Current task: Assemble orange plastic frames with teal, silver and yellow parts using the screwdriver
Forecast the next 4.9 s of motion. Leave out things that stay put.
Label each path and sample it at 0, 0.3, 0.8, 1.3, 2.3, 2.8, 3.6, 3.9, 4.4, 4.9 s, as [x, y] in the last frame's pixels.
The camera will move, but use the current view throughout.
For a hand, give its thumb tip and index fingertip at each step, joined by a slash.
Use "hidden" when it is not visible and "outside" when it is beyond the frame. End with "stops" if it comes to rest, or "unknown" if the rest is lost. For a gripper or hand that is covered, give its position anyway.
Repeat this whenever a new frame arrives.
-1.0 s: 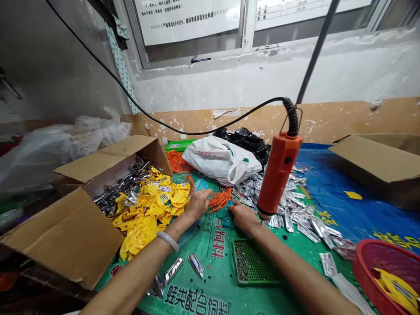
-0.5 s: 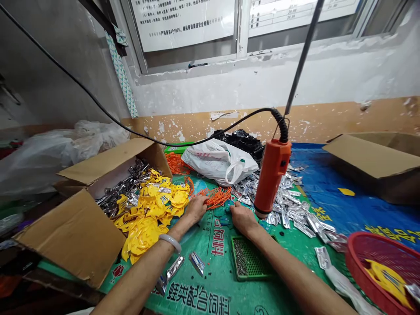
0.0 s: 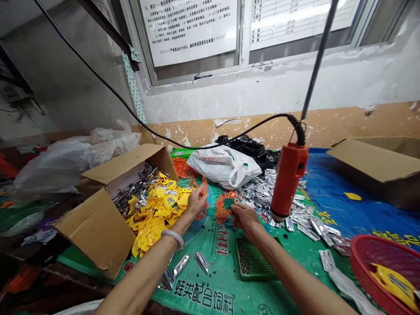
orange plastic lattice frame: [212, 205] [210, 208] [236, 261] [233, 260] [230, 259] [233, 260] [237, 265] [245, 271] [240, 267] [238, 269]
teal translucent plastic part: [229, 205] [232, 218] [238, 249] [244, 265] [241, 269] [243, 270] [248, 275] [256, 276] [248, 273] [247, 277]
right hand: [226, 208]/[227, 205] [235, 210]/[232, 211] [247, 266]/[236, 246] [246, 272]/[241, 252] [241, 277]/[240, 250] [242, 275]/[241, 256] [246, 279]/[247, 262] [253, 282]/[255, 261] [244, 280]/[245, 260] [243, 284]/[246, 266]

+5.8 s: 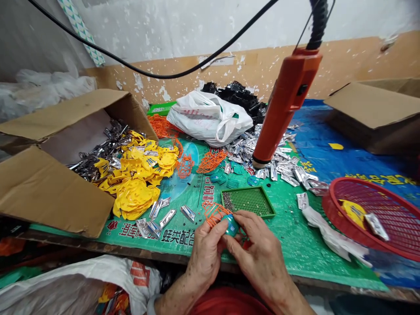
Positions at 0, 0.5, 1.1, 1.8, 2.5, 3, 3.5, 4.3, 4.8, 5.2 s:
orange plastic lattice frame: [222, 220] [224, 223] [224, 222] [227, 222] [228, 212] [227, 209] [229, 215] [236, 225] stops
teal translucent plastic part: [230, 226] [232, 227] [233, 228] [234, 230] [232, 215] [228, 208] [228, 210] [236, 222] stops
orange electric screwdriver: [286, 108] [286, 108] [286, 108] [286, 108] [286, 108] [286, 108] [286, 108] [309, 148] [310, 155] [310, 156]
left hand: [229, 219]/[231, 216] [227, 216]/[233, 217] [225, 216]/[232, 215] [228, 222]/[236, 218] [238, 212]/[236, 203] [233, 207]/[232, 199] [231, 209]/[229, 200] [242, 221]/[241, 213] stops
right hand: [228, 232]/[230, 219] [231, 232]/[232, 221] [231, 234]/[234, 221] [229, 238]/[236, 224] [226, 222]/[232, 212] [229, 216]/[231, 205] [287, 146]/[306, 117] [269, 160]/[279, 163] [273, 168]/[281, 168] [272, 169]/[279, 171]

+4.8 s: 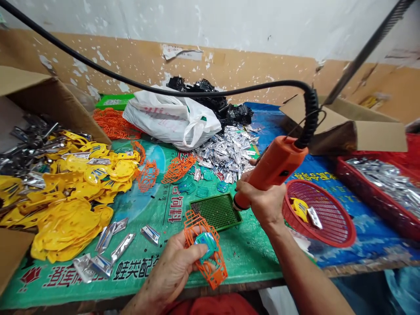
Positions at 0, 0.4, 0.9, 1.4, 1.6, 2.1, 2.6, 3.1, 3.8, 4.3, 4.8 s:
orange plastic lattice frame: [205, 249] [205, 247] [208, 248] [209, 250] [209, 252] [204, 253] [203, 252] [203, 258] [210, 255] [209, 252] [207, 250]
teal translucent plastic part: [206, 245] [205, 244] [208, 244] [209, 246] [209, 247] [205, 249] [205, 248] [204, 254] [212, 252] [209, 250] [208, 247]
orange electric screwdriver: [270, 171] [270, 171] [270, 173] [310, 163] [297, 196] [274, 201] [266, 224] [280, 228] [288, 176] [275, 175] [273, 175]
left hand: [212, 245]/[209, 232] [211, 245]/[210, 233] [213, 245]/[213, 232] [216, 246]/[214, 233] [216, 250]/[218, 233] [213, 254]/[218, 235] [214, 251]/[215, 241] [213, 257]/[214, 248] [218, 254]/[214, 247] [214, 252]/[210, 240] [213, 249]/[209, 238]
right hand: [239, 181]/[245, 181] [238, 182]/[244, 183] [237, 183]/[245, 186] [253, 177]/[262, 170] [263, 200]/[271, 154] [249, 210]/[253, 164] [224, 232]/[240, 183] [217, 245]/[229, 200] [246, 183]/[255, 179] [240, 184]/[252, 168] [238, 184]/[248, 168]

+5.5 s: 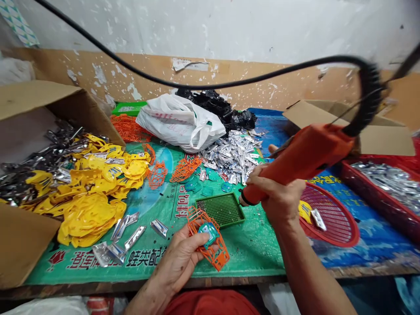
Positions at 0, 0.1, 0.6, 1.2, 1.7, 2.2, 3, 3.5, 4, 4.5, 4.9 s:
orange plastic lattice frame: [209, 238] [210, 237] [207, 239] [207, 239] [206, 242] [212, 235] [202, 236] [209, 254] [213, 258] [210, 263] [209, 260]
teal translucent plastic part: [209, 234] [209, 234] [206, 233] [206, 234] [205, 234] [211, 231] [203, 234] [210, 249] [214, 254] [213, 260] [213, 261]
orange electric screwdriver: [297, 162] [311, 161] [292, 194] [289, 195] [291, 193] [302, 193] [306, 210] [291, 216] [331, 209] [301, 215] [306, 220]
left hand: [213, 234]/[208, 222] [213, 234]/[208, 222] [211, 233]/[209, 223] [211, 233]/[209, 223] [210, 234]/[209, 224] [214, 229]/[214, 219] [209, 237]/[204, 225] [211, 246]/[208, 233] [218, 253]/[216, 237] [219, 256]/[220, 247] [219, 255]/[219, 257]
right hand: [252, 176]/[259, 174] [257, 181]/[266, 170] [248, 210]/[265, 162] [239, 216]/[257, 167] [234, 222]/[243, 177] [251, 219]/[263, 165] [250, 232]/[256, 197] [246, 236]/[255, 216] [274, 231]/[285, 184] [268, 240]/[278, 184] [270, 249]/[273, 176]

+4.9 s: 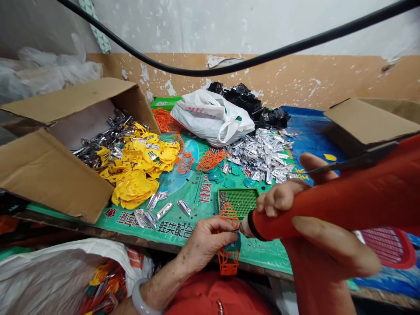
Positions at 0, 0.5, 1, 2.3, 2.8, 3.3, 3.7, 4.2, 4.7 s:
orange plastic lattice frame: [229, 239] [227, 236] [228, 233] [228, 229] [228, 230] [227, 230] [229, 231] [229, 232] [231, 235]
teal translucent plastic part: [232, 240] [233, 241] [232, 229] stops
orange electric screwdriver: [345, 198] [346, 201] [338, 206] [318, 202] [320, 202] [320, 202] [321, 207] [321, 212] [330, 230]
left hand: [239, 236]/[238, 238] [238, 236]/[239, 240] [231, 226]/[231, 220] [229, 225]/[231, 216] [227, 227]/[231, 217] [229, 226]/[231, 217] [231, 222]/[229, 216] stops
right hand: [303, 218]/[311, 160] [291, 218]/[303, 163] [303, 219]/[313, 180] [286, 223]/[289, 171] [288, 220]/[288, 170] [279, 218]/[286, 173] [278, 219]/[294, 172] [274, 221]/[294, 174] [285, 227]/[307, 181]

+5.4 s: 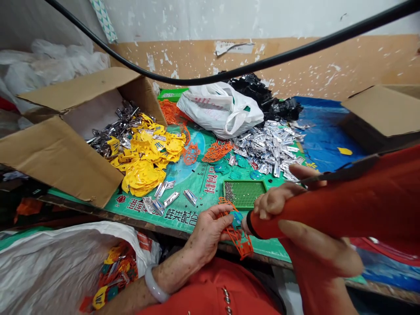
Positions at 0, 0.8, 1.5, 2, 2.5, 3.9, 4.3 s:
orange plastic lattice frame: [237, 227] [233, 226] [227, 230] [186, 225] [163, 211] [198, 192] [208, 191]
teal translucent plastic part: [236, 220] [233, 219] [227, 229] [187, 222] [164, 206] hidden hidden
orange electric screwdriver: [341, 203] [330, 206] [318, 143] [286, 100] stops
silver plastic strip: [190, 197] [190, 197] [190, 197] [190, 197] [188, 196] [209, 192] [206, 196]
left hand: [240, 214]/[234, 209] [235, 217]/[231, 205] [228, 221]/[234, 209] [189, 211]/[195, 200] [161, 196]/[166, 188] [187, 194]/[184, 181] [211, 196]/[218, 194]
right hand: [278, 217]/[296, 169] [288, 217]/[296, 167] [281, 154]/[290, 150] [203, 183]/[202, 184] [186, 199]/[190, 193] [212, 194]/[209, 198] [213, 198]/[207, 199]

